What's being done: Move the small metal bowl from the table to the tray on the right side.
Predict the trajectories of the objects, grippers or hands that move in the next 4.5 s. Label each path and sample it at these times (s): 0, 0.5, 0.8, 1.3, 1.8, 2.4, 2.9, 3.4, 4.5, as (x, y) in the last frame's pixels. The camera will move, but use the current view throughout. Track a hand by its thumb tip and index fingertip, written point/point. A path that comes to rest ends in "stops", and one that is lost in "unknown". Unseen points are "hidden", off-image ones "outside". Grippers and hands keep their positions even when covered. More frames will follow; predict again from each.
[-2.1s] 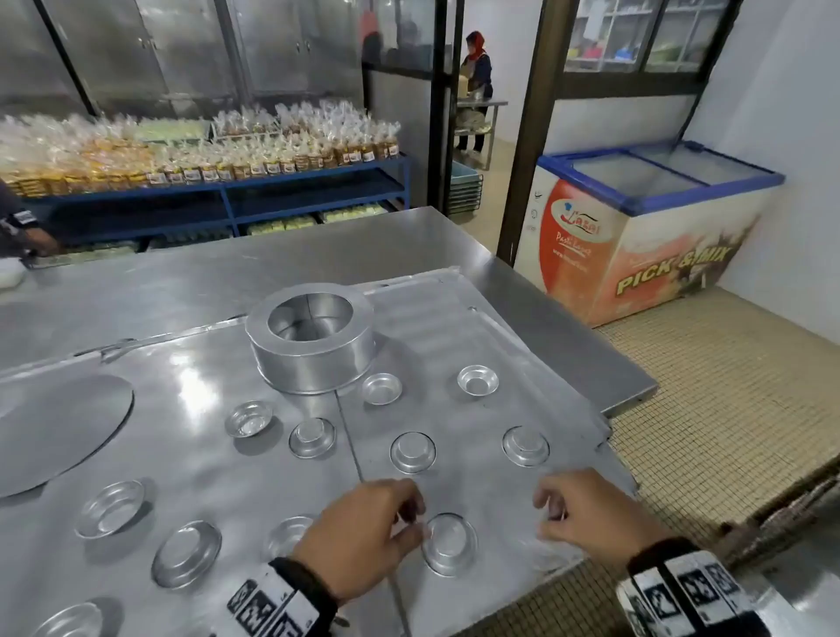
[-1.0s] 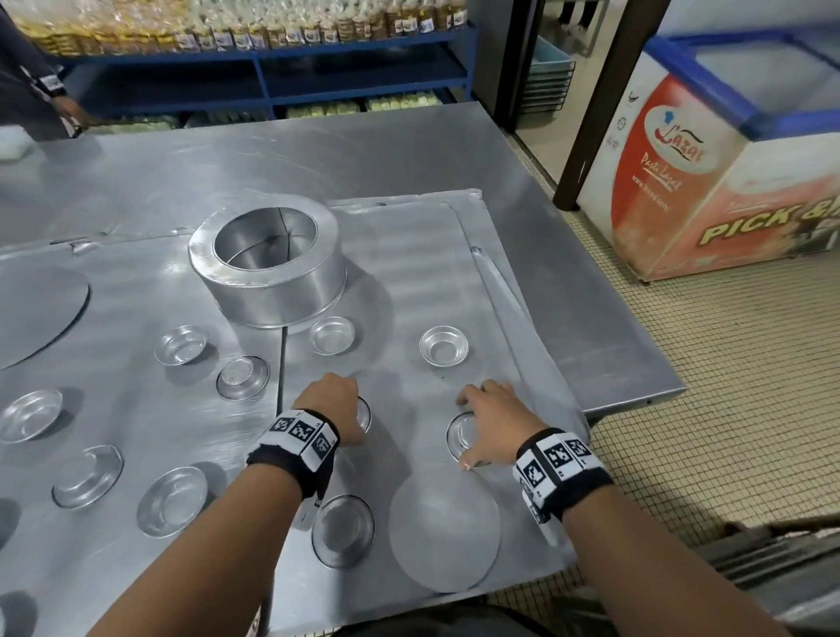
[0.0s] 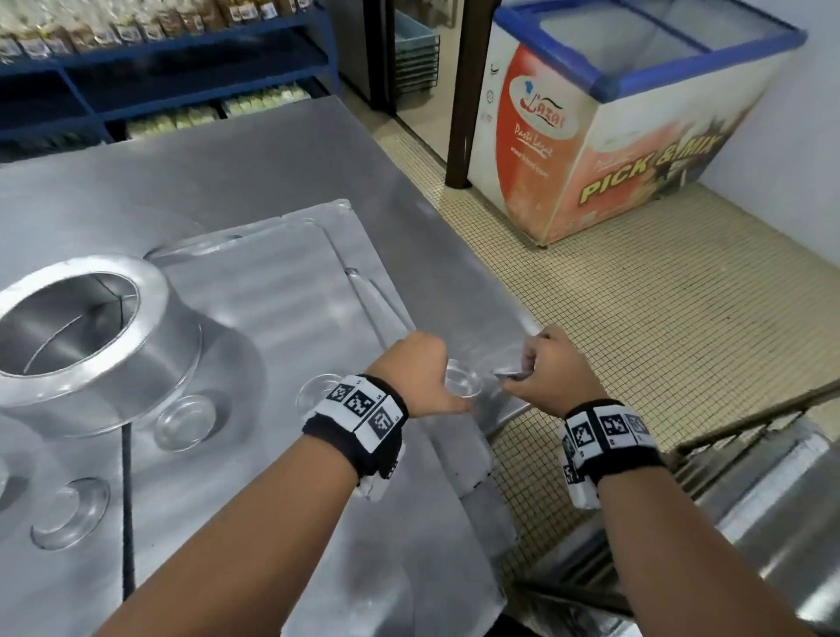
small metal bowl: (458, 380) (509, 373) (511, 377) (501, 382) stops
small metal bowl: (514, 372) (538, 358) (542, 358) (533, 355) (547, 362) stops
small metal bowl: (185, 422) (185, 422) (185, 422) (185, 422) (185, 422) (220, 407) (404, 342) (480, 330) (479, 339)
small metal bowl: (319, 395) (319, 395) (319, 395) (319, 395) (319, 395) (329, 392) (452, 336) (510, 317) (518, 323)
left hand: (472, 405)/(433, 389) (518, 405)/(494, 357) (519, 410)/(500, 372) (492, 388)/(475, 366) (282, 400)/(263, 376) (241, 417)/(208, 398) (422, 360)/(393, 345) (495, 343)/(471, 328) (293, 437)/(277, 426)
right hand: (499, 383)/(528, 375) (535, 370)/(540, 352) (535, 378)/(551, 334) (526, 373)/(519, 336) (348, 424)/(351, 375) (320, 425)/(327, 374) (444, 362)/(454, 329) (509, 337)/(515, 305) (353, 411)/(340, 382)

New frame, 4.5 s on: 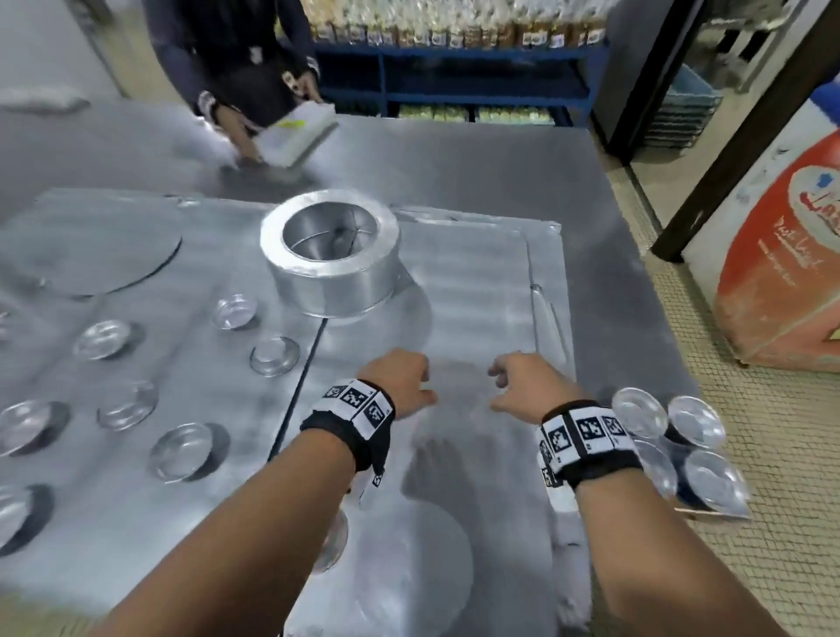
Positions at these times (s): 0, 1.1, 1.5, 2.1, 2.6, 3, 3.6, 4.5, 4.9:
small metal bowl: (181, 452) (170, 460) (211, 424) (429, 369) (593, 361) (639, 359) (635, 361) (625, 359) (625, 359)
small metal bowl: (274, 355) (267, 357) (290, 356) (501, 353) (663, 354) (677, 362) (670, 364) (680, 370) (680, 370)
left hand: (436, 394)/(425, 379) (197, 461)/(163, 449) (232, 446)/(200, 419) (452, 395)/(430, 372) (607, 384)/(587, 351) (637, 378)/(624, 359) (644, 380)/(626, 343) (315, 407)/(310, 393) (146, 447)/(126, 397)
right hand: (490, 403)/(489, 373) (254, 377)/(272, 344) (276, 379)/(297, 338) (483, 364)/(515, 339) (644, 370)/(671, 376) (663, 382)/(681, 347) (655, 392)/(674, 348) (378, 452)/(379, 418) (267, 595)/(272, 509)

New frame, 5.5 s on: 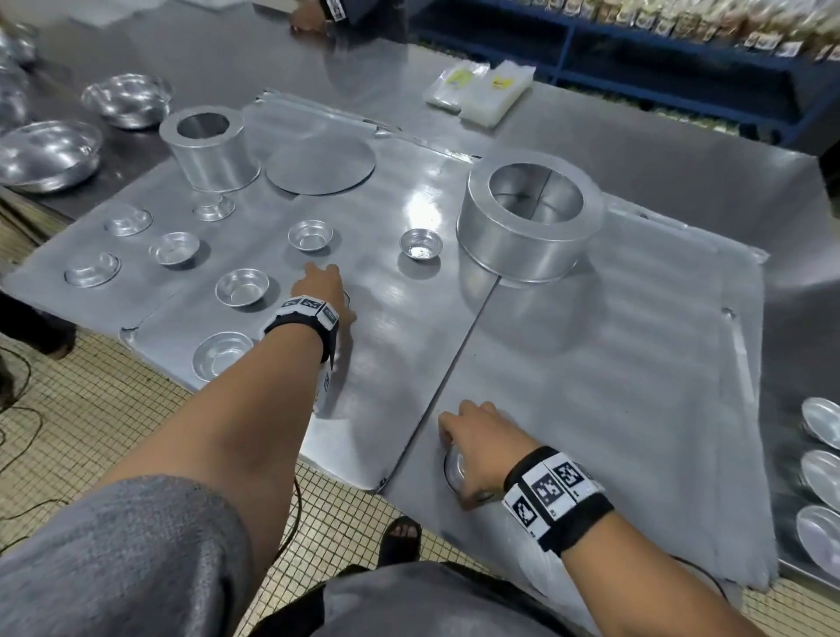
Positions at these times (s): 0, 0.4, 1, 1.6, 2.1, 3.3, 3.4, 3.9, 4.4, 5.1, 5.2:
small metal bowl: (331, 297) (356, 292) (544, 349) (805, 361) outside (827, 378) stops
small metal bowl: (469, 469) (474, 469) (590, 394) (838, 385) outside outside stops
small metal bowl: (310, 235) (310, 235) (310, 235) (310, 235) (310, 235) (310, 235) (310, 235) (310, 235) (327, 233) (553, 284) (595, 294)
small metal bowl: (420, 244) (420, 244) (420, 244) (420, 244) (420, 244) (420, 244) (420, 244) (420, 244) (418, 248) (602, 307) (649, 320)
left hand: (348, 319)/(328, 285) (385, 315)/(352, 282) (561, 363)/(527, 350) (805, 386)/(787, 366) outside (619, 315)/(598, 307) (557, 298)/(550, 289) (349, 248)/(339, 225) (342, 247)/(320, 225) (570, 309)/(550, 275) (612, 320)/(590, 286)
right hand: (470, 505)/(450, 446) (471, 502)/(458, 437) (584, 409)/(613, 392) outside outside (666, 336)/(670, 319) (614, 321)/(618, 310) (437, 261)/(444, 245) (409, 267)/(419, 239) (592, 334)/(604, 300) (633, 348)/(647, 307)

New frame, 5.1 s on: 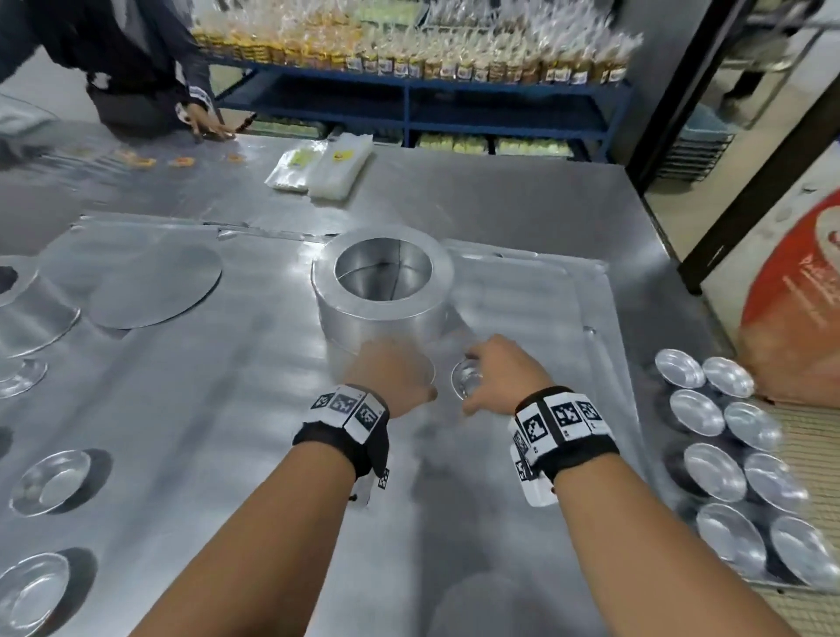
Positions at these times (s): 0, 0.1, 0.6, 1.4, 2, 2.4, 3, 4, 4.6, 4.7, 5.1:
small metal bowl: (413, 370) (456, 369) (643, 343) (675, 331) (666, 328) stops
small metal bowl: (469, 378) (514, 378) (704, 355) (705, 332) (711, 338) stops
small metal bowl: (26, 594) hidden hidden hidden hidden hidden hidden outside (9, 581) (61, 555) (309, 454)
small metal bowl: (50, 482) (50, 482) (50, 482) (50, 482) (50, 482) (50, 482) (50, 482) (36, 495) (166, 517) (209, 509) (399, 453)
left hand: (436, 393)/(411, 358) (478, 391)/(453, 358) (663, 362)/(628, 343) (684, 348)/(665, 326) (653, 334)/(634, 325) (510, 366)/(493, 351) (143, 511)/(123, 476) outside (96, 571)/(92, 521) (138, 557)/(139, 510) (347, 479)/(344, 445)
right hand: (463, 414)/(469, 369) (504, 415)/(510, 364) (699, 382)/(702, 354) (704, 351)/(706, 333) (700, 347)/(711, 327) (561, 388)/(572, 359) (184, 512)/(206, 467) (28, 532)/(33, 472) (145, 569)/(167, 479) (185, 562)/(213, 472) (379, 501)/(403, 423)

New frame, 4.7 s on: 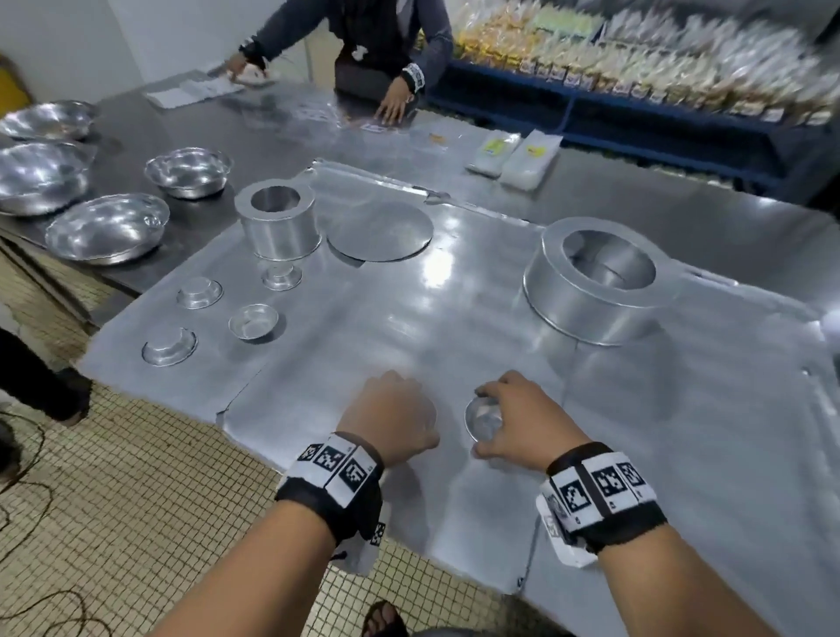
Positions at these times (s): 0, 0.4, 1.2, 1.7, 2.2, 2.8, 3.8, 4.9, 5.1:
small metal bowl: (409, 411) (594, 395) outside outside outside hidden hidden hidden hidden
small metal bowl: (486, 418) (673, 421) outside outside outside outside stops
small metal bowl: (253, 320) (253, 320) hidden hidden hidden hidden hidden (240, 336) (238, 331)
left hand: (438, 436)/(419, 402) (630, 427)/(599, 401) outside outside outside outside/(838, 324) (294, 320)/(272, 299) (268, 345)/(236, 336) (267, 339)/(235, 336)
right hand: (468, 453)/(475, 391) (650, 457)/(661, 398) outside outside outside outside (349, 321)/(353, 305) (273, 292)/(292, 265) (274, 296)/(291, 267)

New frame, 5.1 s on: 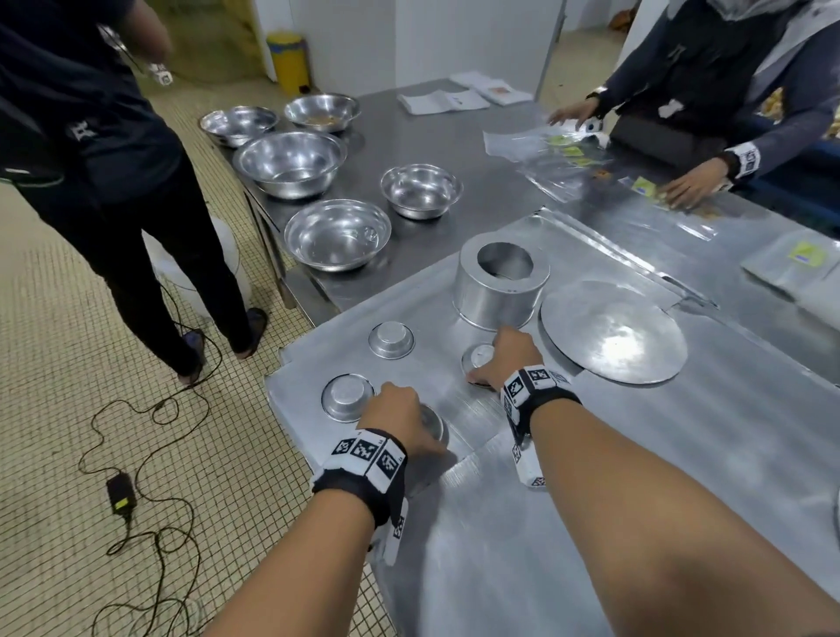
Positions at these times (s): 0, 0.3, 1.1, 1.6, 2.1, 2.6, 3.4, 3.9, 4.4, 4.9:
small metal bowl: (423, 426) (430, 422) outside outside outside outside outside outside stops
small metal bowl: (482, 360) (523, 378) outside outside hidden hidden outside outside stops
left hand: (451, 450)/(416, 424) (451, 442)/(419, 425) outside/(818, 592) outside outside outside outside outside outside outside
right hand: (465, 377)/(494, 346) (507, 386)/(537, 365) outside outside outside outside outside outside outside outside

